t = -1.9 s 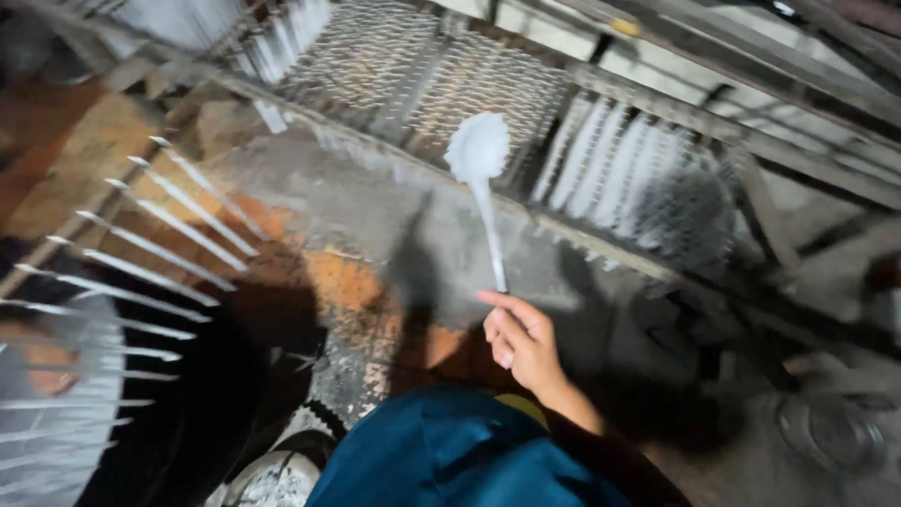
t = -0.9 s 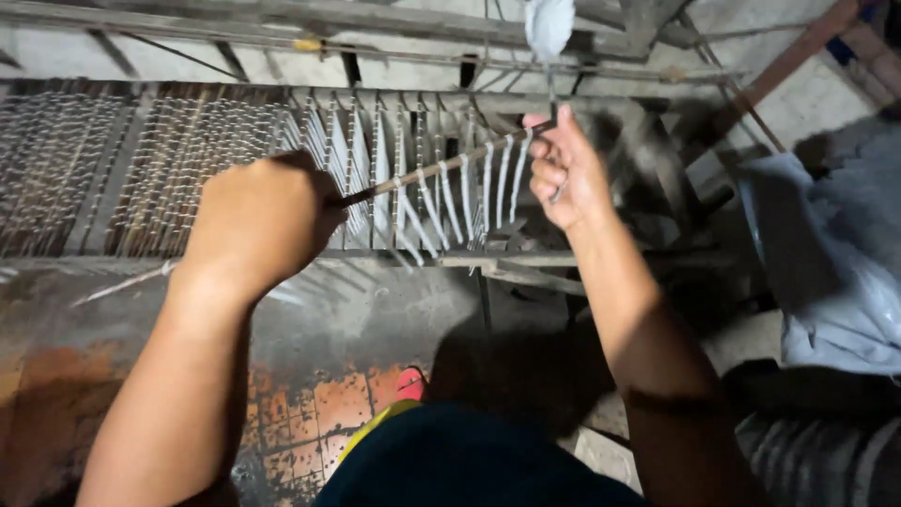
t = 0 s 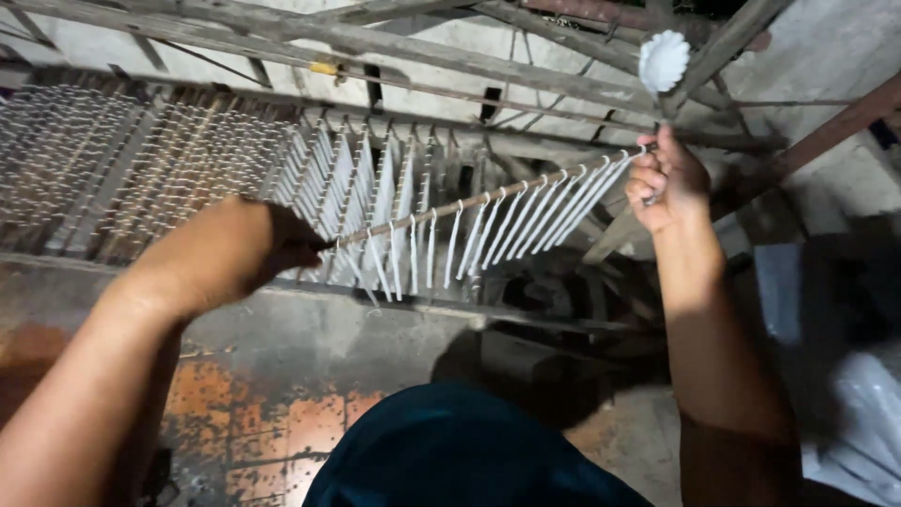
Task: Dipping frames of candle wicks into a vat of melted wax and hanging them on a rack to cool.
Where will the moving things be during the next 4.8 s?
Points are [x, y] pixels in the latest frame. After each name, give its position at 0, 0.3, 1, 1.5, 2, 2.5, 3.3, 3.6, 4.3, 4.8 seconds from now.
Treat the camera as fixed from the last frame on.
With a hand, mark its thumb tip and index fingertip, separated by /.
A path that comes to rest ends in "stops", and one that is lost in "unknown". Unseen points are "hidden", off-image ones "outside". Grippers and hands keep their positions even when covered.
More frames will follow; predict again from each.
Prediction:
wax-coated ladle: [659, 110] [668, 79] [721, 144] [716, 200] [702, 209] [707, 212] [706, 217] [707, 216] [718, 224] [746, 173]
brown rod of wax-coated wicks: [373, 234] [459, 252] [636, 211] [576, 177] [514, 181] [496, 197] [481, 200] [482, 199] [475, 202] [475, 202]
light bamboo rod of thin wicks: [481, 220] [481, 220] [481, 220] [481, 220] [481, 220] [481, 220] [481, 220] [481, 220] [478, 220] [495, 205]
left hand: [303, 263]/[323, 263] [402, 295]/[396, 292] [491, 314]/[474, 315] [476, 257]/[459, 271] [455, 271]/[442, 276] [451, 285]/[443, 288] [451, 285]/[441, 293] [453, 291]/[445, 302] [478, 300]/[459, 302] [469, 269]/[463, 273]
right hand: [666, 128]/[646, 143] [670, 95]/[645, 106] [713, 199]/[722, 176] [714, 252]/[715, 229] [703, 259]/[705, 237] [708, 265]/[711, 246] [712, 267]/[713, 245] [713, 268]/[713, 245] [719, 275]/[713, 263] [733, 228]/[717, 212]

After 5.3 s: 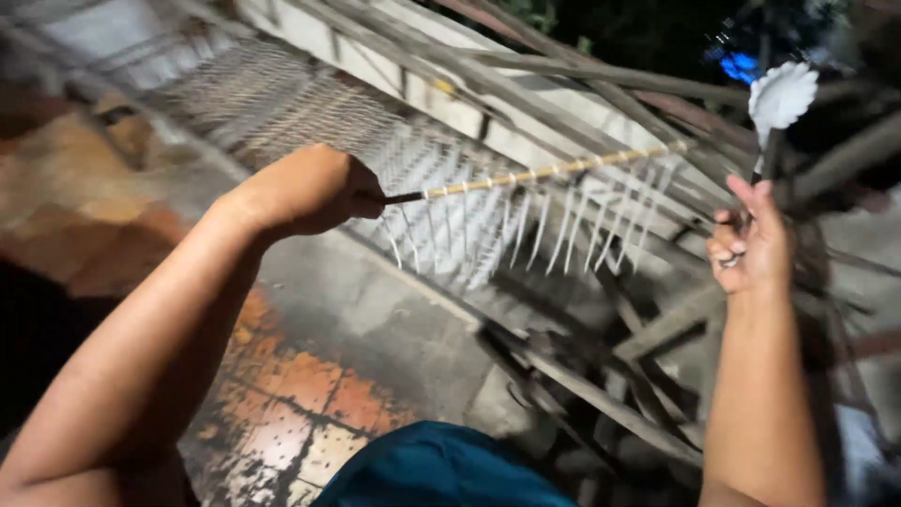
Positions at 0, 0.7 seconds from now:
wax-coated ladle: [762, 155] [294, 68]
light bamboo rod of thin wicks: [450, 190] outside
left hand: [372, 213]/[371, 216] outside
right hand: [764, 187]/[728, 183] [336, 110]/[324, 131]

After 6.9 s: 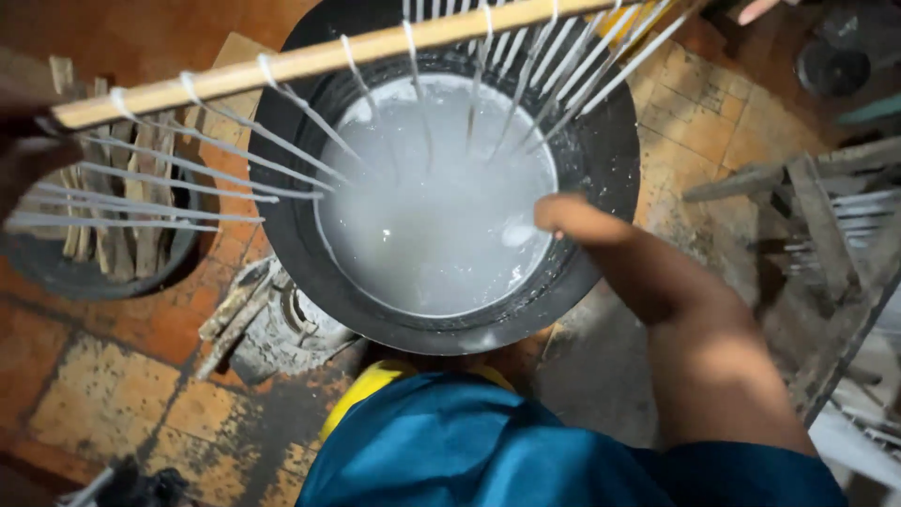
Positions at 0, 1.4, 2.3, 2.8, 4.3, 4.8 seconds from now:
wax-coated ladle: [532, 230] [514, 374] [506, 335] [508, 339] [694, 428] outside
light bamboo rod of thin wicks: [211, 85] [400, 189] [433, 189] [429, 190] [429, 122] [511, 207]
left hand: [80, 145]/[65, 104] [337, 187]/[341, 178] [394, 183]/[400, 186] [390, 183]/[395, 189] [290, 97]/[263, 66] [265, 212]/[297, 174]
right hand: [546, 219]/[550, 236] [543, 475]/[548, 439] [526, 433]/[532, 402] [525, 427]/[528, 397] [626, 506]/[626, 475] outside

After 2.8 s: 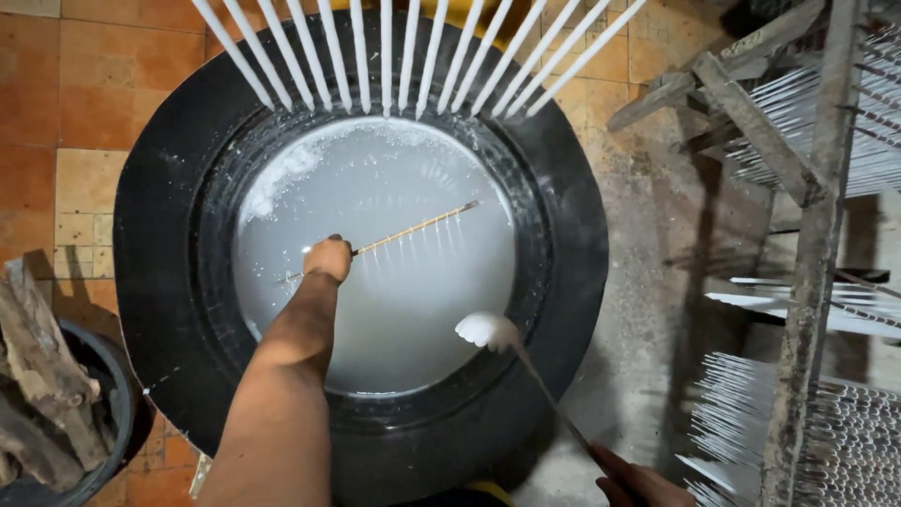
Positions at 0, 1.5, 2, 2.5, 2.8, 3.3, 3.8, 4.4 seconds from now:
wax-coated ladle: [542, 387] [793, 446] outside hidden outside outside outside [711, 271]
light bamboo rod of thin wicks: [380, 244] [464, 450] outside outside outside outside [530, 383] [403, 276]
left hand: [338, 257]/[344, 257] outside outside unknown
right hand: [603, 480]/[591, 443] outside/[735, 506] outside outside outside outside outside [610, 325]/[582, 302]

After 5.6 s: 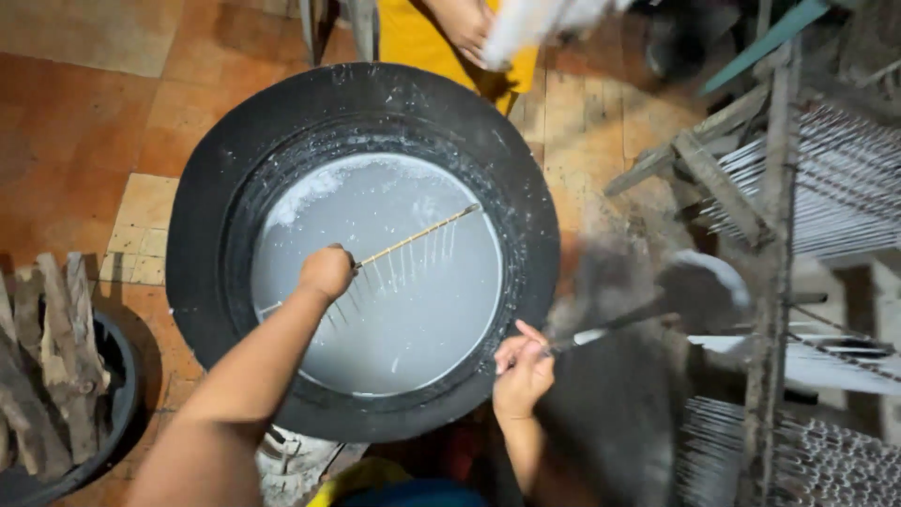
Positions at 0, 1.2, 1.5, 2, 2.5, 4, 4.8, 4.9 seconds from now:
wax-coated ladle: [633, 317] [454, 24] [471, 60] [625, 128] [573, 278] [477, 292] [412, 221] [430, 246]
light bamboo rod of thin wicks: [376, 258] [360, 228] [351, 229] [336, 217] [230, 141] [116, 156] [71, 187] [61, 182]
left hand: [356, 270]/[350, 268] [308, 220]/[294, 210] [308, 238]/[282, 212] [283, 241]/[293, 223] [197, 154]/[187, 147] [102, 172]/[83, 160] [55, 191]/[38, 194] [34, 187]/[25, 189]
right hand: [539, 345]/[519, 327] [479, 205]/[473, 182] [490, 208]/[483, 192] [598, 261]/[558, 233] [646, 344]/[623, 319] [493, 260]/[501, 260] [448, 228]/[440, 232] [446, 240]/[470, 244]

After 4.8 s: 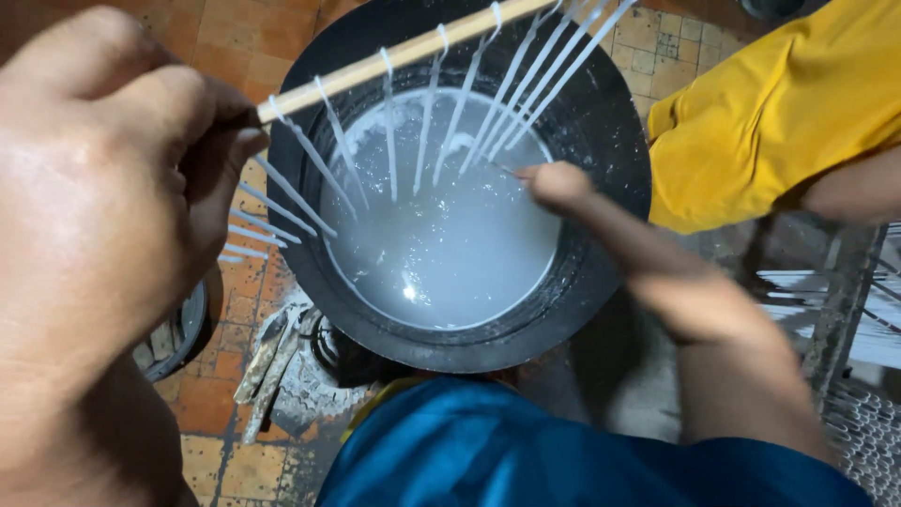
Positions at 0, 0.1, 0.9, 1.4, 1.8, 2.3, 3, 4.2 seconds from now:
wax-coated ladle: [493, 163] [512, 191] [409, 200] [447, 258] [382, 240] [450, 138] [599, 324] [582, 289]
light bamboo rod of thin wicks: [268, 110] [262, 104] [318, 106] [298, 85] [289, 131] [238, 139] [474, 153] [448, 196]
left hand: [254, 114]/[242, 116] [240, 108]/[234, 109] [271, 125]/[248, 133] [245, 105]/[218, 110] [222, 144]/[202, 163] [196, 166]/[172, 161] [406, 171]/[398, 169] [427, 202]/[426, 205]
right hand: [532, 174]/[519, 177] [532, 186]/[550, 192] [449, 205]/[446, 211] [489, 260]/[476, 262] [417, 245]/[405, 246] [476, 168]/[469, 172] [654, 402]/[638, 371] [601, 387]/[595, 359]

